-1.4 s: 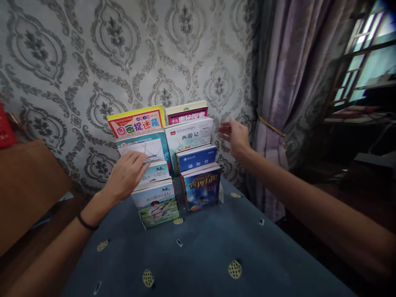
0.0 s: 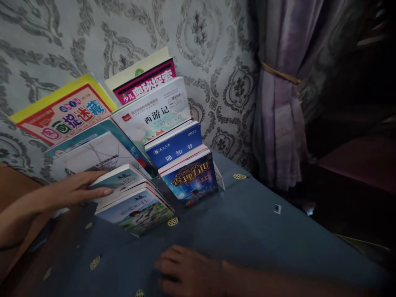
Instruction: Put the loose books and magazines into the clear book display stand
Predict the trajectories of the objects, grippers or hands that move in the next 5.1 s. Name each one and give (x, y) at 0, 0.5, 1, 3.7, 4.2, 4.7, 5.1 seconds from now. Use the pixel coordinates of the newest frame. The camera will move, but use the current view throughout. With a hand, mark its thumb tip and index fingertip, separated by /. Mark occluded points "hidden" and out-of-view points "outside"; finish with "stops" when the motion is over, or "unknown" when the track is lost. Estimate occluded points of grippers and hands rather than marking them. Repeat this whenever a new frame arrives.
magenta and purple children's encyclopedia magazine: (146, 84) (146, 84) (146, 84) hidden (6, 104) (82, 145) (99, 151)
right hand: (164, 291)/(165, 284) (165, 291)/(170, 286) (169, 224)/(150, 220) unknown

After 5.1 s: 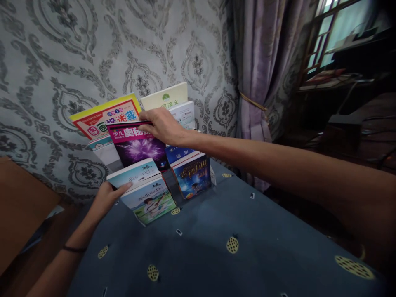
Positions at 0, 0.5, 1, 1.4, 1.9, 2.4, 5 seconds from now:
magenta and purple children's encyclopedia magazine: (137, 146) (120, 164) (127, 163) (124, 163) hidden hidden hidden
left hand: (135, 184)/(131, 180) (126, 183)/(119, 178) (125, 182)/(123, 175) (125, 183)/(124, 173) (120, 182)/(118, 182) (121, 182)/(120, 180) (110, 181)/(116, 177)
right hand: (140, 128)/(142, 130) (126, 155)/(133, 156) (134, 153)/(137, 156) (128, 154)/(136, 158) (128, 158)/(140, 162) (148, 172)/(152, 164) (146, 159)/(151, 159)

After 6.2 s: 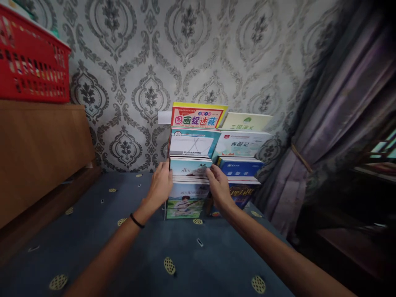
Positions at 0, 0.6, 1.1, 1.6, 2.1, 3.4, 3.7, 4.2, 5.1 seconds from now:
left hand: (169, 170)/(173, 160) (150, 202)/(154, 199) (146, 215)/(151, 215) (152, 197)/(158, 189) (166, 177)/(167, 169) (170, 175)/(167, 167) (170, 175)/(168, 166) (171, 174)/(171, 168) (222, 215)/(216, 195)
right hand: (205, 167)/(201, 163) (210, 211)/(210, 200) (188, 212)/(189, 213) (203, 205)/(208, 195) (200, 176)/(203, 168) (221, 177)/(218, 165) (231, 169)/(228, 154) (230, 167)/(223, 157) (255, 195)/(253, 187)

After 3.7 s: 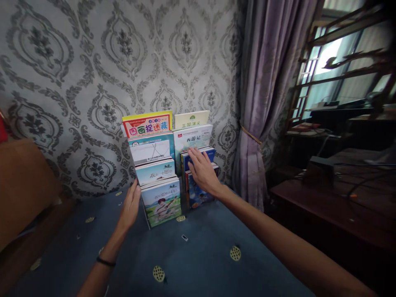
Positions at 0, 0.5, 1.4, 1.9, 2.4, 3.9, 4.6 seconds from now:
left hand: (138, 184)/(138, 176) (138, 184)/(141, 177) (190, 205)/(185, 189) (199, 193)/(186, 177) (201, 196)/(187, 179) (155, 173)/(154, 159) (147, 200)/(144, 189)
right hand: (190, 162)/(186, 150) (189, 161)/(184, 154) (218, 178)/(217, 172) (216, 180)/(214, 172) (217, 180)/(213, 172) (188, 188)/(181, 178) (176, 190)/(174, 179)

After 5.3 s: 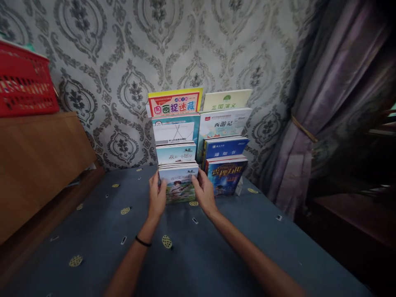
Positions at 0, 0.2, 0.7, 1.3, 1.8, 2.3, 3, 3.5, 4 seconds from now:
left hand: (163, 179)/(160, 169) (163, 179)/(160, 169) (161, 176)/(155, 163) (162, 176)/(163, 164) (149, 186)/(149, 179) (161, 203)/(162, 192) (160, 202)/(161, 185) (161, 195)/(159, 179) (162, 195)/(162, 179)
right hand: (192, 175)/(192, 165) (191, 177)/(193, 165) (190, 176)/(193, 159) (188, 176)/(186, 159) (182, 202)/(174, 188) (179, 209)/(170, 201) (188, 199)/(195, 186) unknown

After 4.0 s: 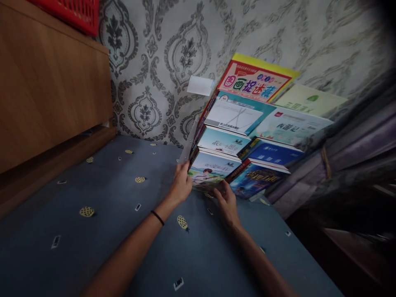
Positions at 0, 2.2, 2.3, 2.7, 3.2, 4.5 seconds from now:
left hand: (188, 177)/(191, 161) (190, 180)/(190, 163) (190, 175)/(190, 157) (198, 170)/(195, 150) (192, 165)/(195, 148) (196, 167)/(199, 146)
right hand: (214, 187)/(217, 176) (219, 187)/(223, 176) (223, 187)/(227, 176) (221, 180)/(225, 168) (220, 181)/(223, 168) (222, 176)/(224, 165)

